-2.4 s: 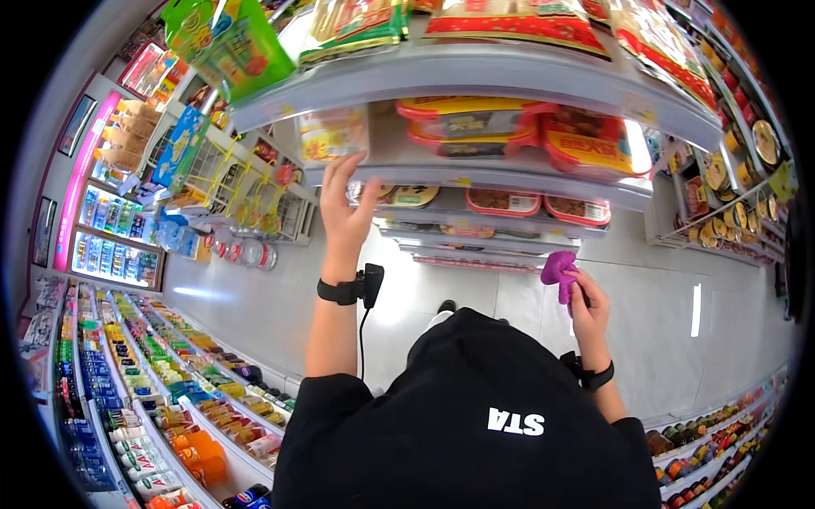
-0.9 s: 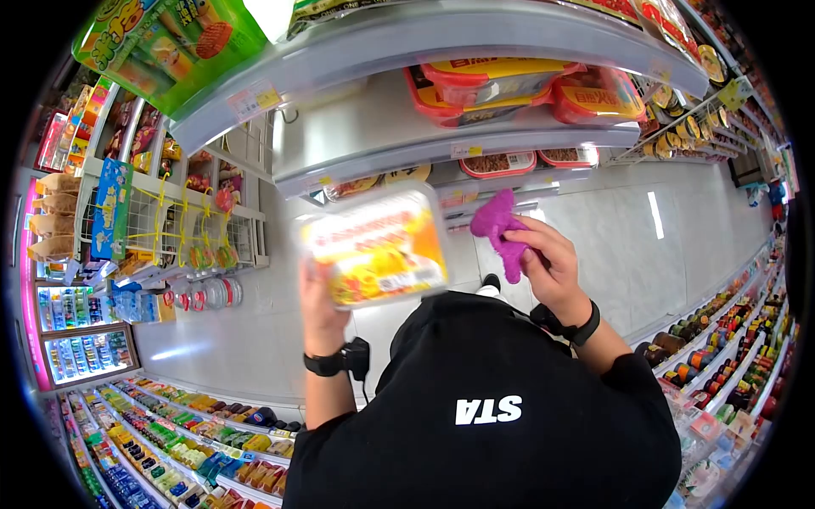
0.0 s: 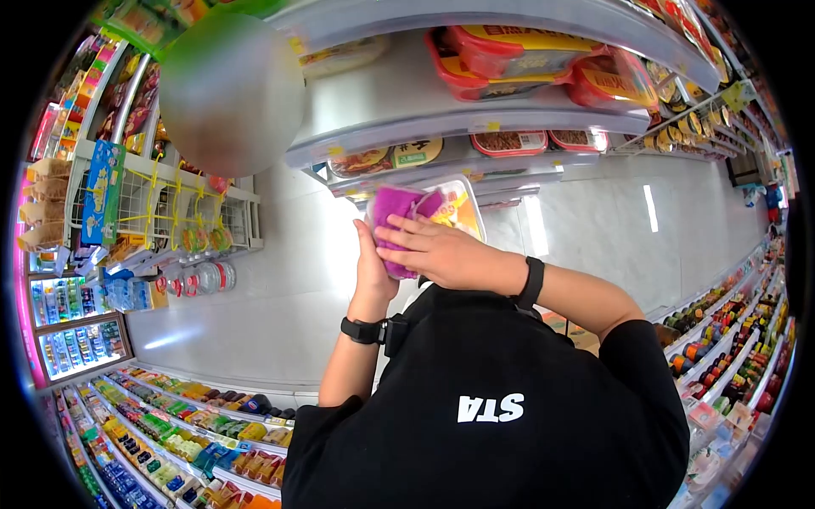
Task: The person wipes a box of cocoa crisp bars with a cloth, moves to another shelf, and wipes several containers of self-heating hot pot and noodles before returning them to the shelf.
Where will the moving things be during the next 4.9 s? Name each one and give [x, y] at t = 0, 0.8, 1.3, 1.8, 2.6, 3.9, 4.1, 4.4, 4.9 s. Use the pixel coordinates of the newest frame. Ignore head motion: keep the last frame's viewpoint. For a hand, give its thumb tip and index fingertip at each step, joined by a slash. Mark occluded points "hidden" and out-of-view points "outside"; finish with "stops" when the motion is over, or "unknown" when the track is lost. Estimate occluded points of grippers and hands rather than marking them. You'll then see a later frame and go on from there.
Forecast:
purple cleaning cloth: [399, 219] [451, 187] [458, 169] [432, 210] [419, 188] [355, 253] [387, 232] [435, 181] [476, 201]
clear noodle box with yellow label: [439, 219] [420, 235] [389, 239] [377, 227] [399, 230] [328, 234] [318, 239] [367, 236] [406, 231]
left hand: [356, 220]/[389, 205] [379, 223]/[387, 202] [338, 243]/[352, 223] [333, 244]/[354, 226] [385, 246]/[393, 220] [342, 256]/[370, 234] [319, 263]/[350, 228] [361, 253]/[325, 208] [394, 253]/[355, 185]
right hand: [415, 265]/[384, 247] [449, 234]/[422, 211] [469, 206]/[444, 191] [442, 232]/[425, 195] [422, 233]/[405, 199] [405, 298]/[379, 303] [421, 274]/[400, 264] [453, 181]/[427, 166] [458, 217]/[451, 186]

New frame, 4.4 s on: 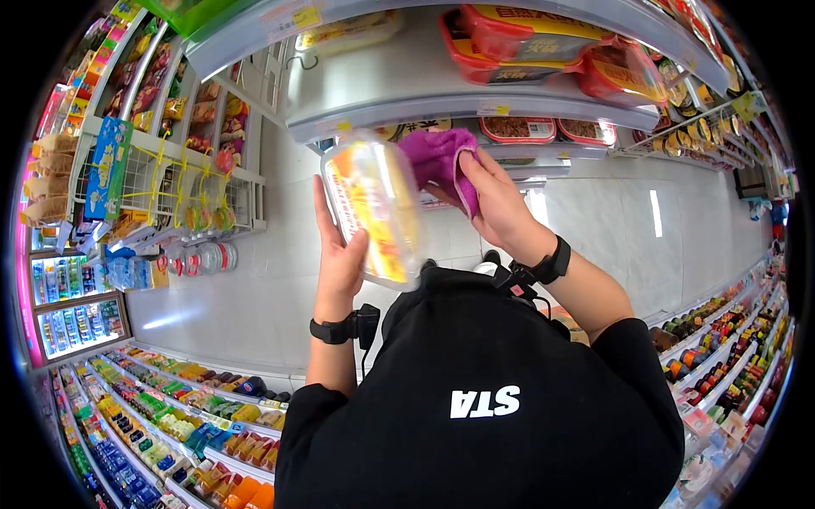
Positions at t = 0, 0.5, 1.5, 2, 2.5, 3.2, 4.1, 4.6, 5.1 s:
purple cleaning cloth: [442, 159] [482, 182] [519, 196] [528, 192] [538, 195] [555, 198] [580, 201] [580, 213] [576, 209]
clear noodle box with yellow label: [371, 211] [410, 208] [358, 77] stops
left hand: [364, 227]/[330, 183] [397, 228]/[361, 159] [297, 73]/[310, 81] [304, 66]/[303, 69] [267, 21]/[278, 22] [280, 32]/[270, 5] [302, 16]/outside [284, 12]/[284, 18] [309, 29]/[307, 7]
right hand: [460, 159]/[435, 144] [463, 196]/[457, 167] [540, 188]/[528, 173] [549, 184]/[536, 168] [560, 187]/[548, 170] [577, 189]/[565, 178] [596, 197]/[581, 184] [594, 212]/[580, 199] [590, 205]/[576, 194]

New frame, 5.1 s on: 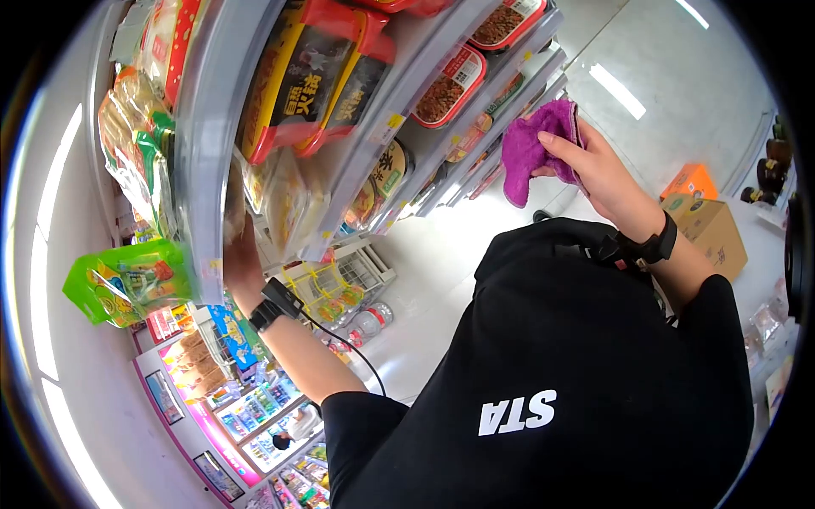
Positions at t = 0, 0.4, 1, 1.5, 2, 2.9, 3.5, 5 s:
purple cleaning cloth: [537, 146] [502, 160] [463, 188] [462, 193] [479, 206] [496, 143] [503, 144] [463, 139]
clear noodle box with yellow label: [233, 204] [248, 243] [377, 274] [474, 218] [502, 176] [451, 193] [458, 194] [480, 199]
left hand: [237, 221]/[223, 206] [230, 274]/[232, 252] [334, 318]/[328, 279] [414, 240]/[430, 202] [421, 206]/[443, 170] [367, 233]/[388, 190] [370, 234]/[384, 189] [434, 210]/[460, 174]
right hand: [544, 132]/[531, 122] [507, 144]/[496, 134] [475, 169]/[451, 164] [483, 251]/[432, 211] [534, 255]/[477, 242] [535, 190]/[485, 168] [519, 204]/[490, 112] [482, 214]/[455, 197]

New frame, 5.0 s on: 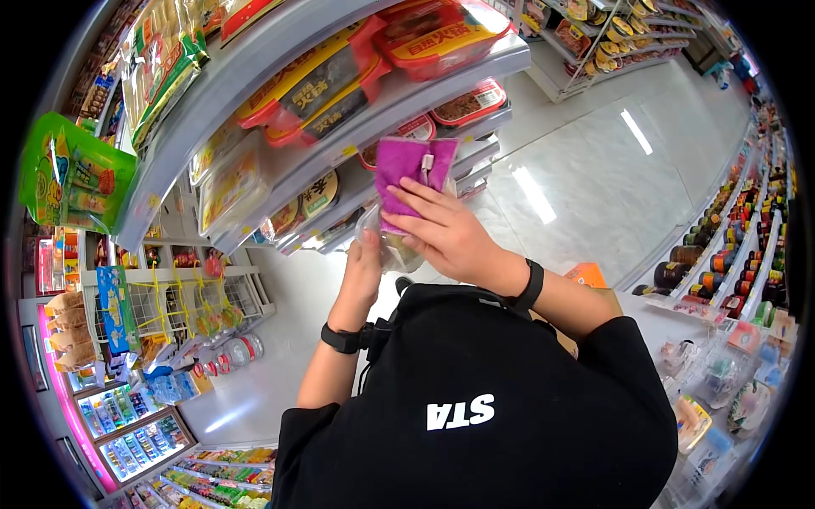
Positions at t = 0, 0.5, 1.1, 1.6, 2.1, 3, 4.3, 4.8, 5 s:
purple cleaning cloth: [413, 174] [366, 226] [419, 178] [414, 218] [411, 295] [420, 280] [422, 279] [420, 284] [412, 271]
clear noodle box with yellow label: [401, 232] [398, 200] [363, 219] [342, 230] [356, 269] [394, 225] [389, 227] [382, 237] [373, 216]
clear noodle box with yellow label: [214, 150] [214, 150] [214, 150] [214, 150] [214, 150] hidden hidden [192, 209] [197, 252]
left hand: [365, 226]/[389, 210] [318, 227]/[369, 206] [286, 250]/[346, 211] [311, 310]/[327, 235] [338, 359]/[346, 277] [179, 173]/[188, 177] [154, 188]/[166, 173] [165, 241]/[178, 225] [180, 297]/[180, 272]
right hand: [407, 236]/[391, 215] [406, 284]/[393, 279] [429, 218]/[416, 188] [439, 187]/[418, 190] [393, 226]/[386, 226] [437, 217]/[421, 205] [432, 220]/[417, 210] [425, 223]/[411, 210] [421, 208]/[407, 192]

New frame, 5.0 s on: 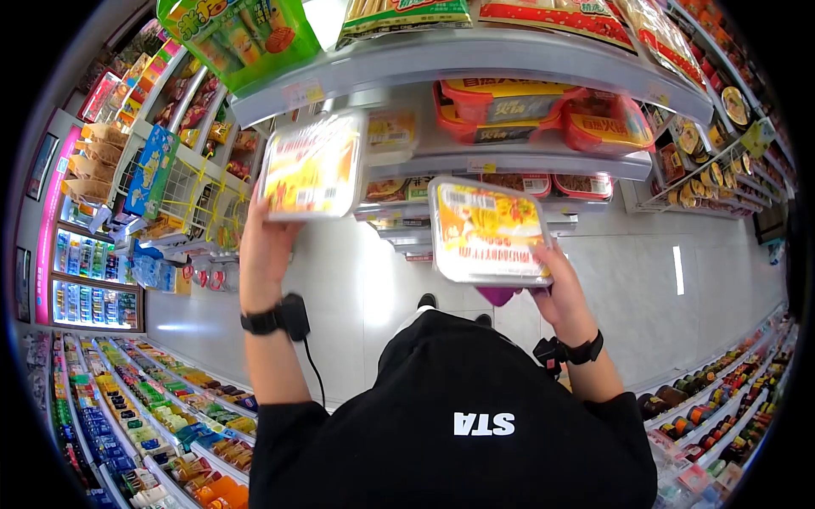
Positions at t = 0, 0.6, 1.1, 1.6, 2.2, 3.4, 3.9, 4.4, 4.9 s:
purple cleaning cloth: [498, 294] [395, 229] [380, 168] [402, 128] [406, 120] [383, 184] [391, 184] [400, 185] hidden
clear noodle box with yellow label: [388, 136] [388, 136] [388, 136] [388, 136] [388, 136] [349, 119] hidden hidden hidden
clear noodle box with yellow label: [490, 233] [365, 168] [349, 120] [361, 109] [357, 107] [371, 104] hidden hidden hidden
clear noodle box with yellow label: [313, 167] [304, 255] [300, 203] [319, 199] [341, 184] [321, 237] [357, 162] [352, 135] [358, 156]
left hand: [265, 197]/[273, 174] [261, 236]/[289, 224] [259, 197]/[288, 178] [268, 185]/[298, 167] [288, 166]/[318, 148] [272, 215]/[303, 201] [298, 153]/[320, 128] [298, 124]/[317, 107] [307, 125]/[329, 112]
right hand: [538, 248]/[524, 229] [410, 168]/[412, 160] [384, 111]/[383, 119] [399, 62]/[407, 74] [402, 117]/[411, 98] [349, 143]/[357, 137] [383, 112]/[403, 101] [382, 135]/[392, 97] [382, 114]/[396, 92]

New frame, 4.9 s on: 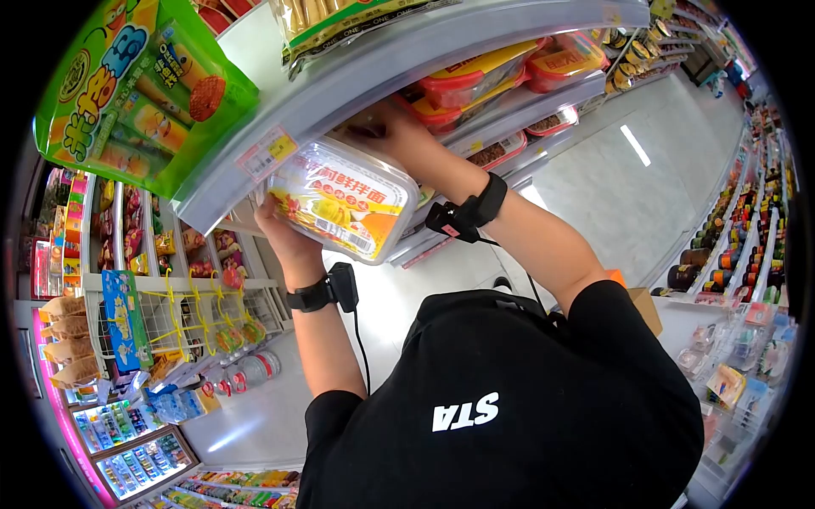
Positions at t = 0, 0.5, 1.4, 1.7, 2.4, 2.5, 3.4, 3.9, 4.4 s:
purple cleaning cloth: hidden hidden [374, 179] [383, 169] [488, 220] [495, 215] [499, 159] [504, 174] [536, 137]
clear noodle box with yellow label: hidden hidden hidden [314, 131] [335, 114] [335, 114] hidden hidden hidden
clear noodle box with yellow label: [339, 200] [348, 212] [346, 315] [357, 310] [504, 230] [516, 227] [505, 222] [479, 223] [490, 203]
left hand: [265, 195]/[280, 168] [269, 212]/[282, 183] [287, 329]/[294, 297] [298, 326]/[304, 291] [433, 243]/[435, 216] [441, 246]/[447, 221] [445, 227]/[444, 196] [392, 228]/[415, 196] [451, 232]/[415, 202]
right hand: [343, 143]/[343, 113] [363, 150]/[369, 113] [325, 153]/[323, 134] [341, 130]/[345, 110] [501, 292]/[478, 257] [506, 285]/[483, 251] [522, 200]/[503, 180] [539, 192]/[501, 182] [543, 159]/[515, 156]

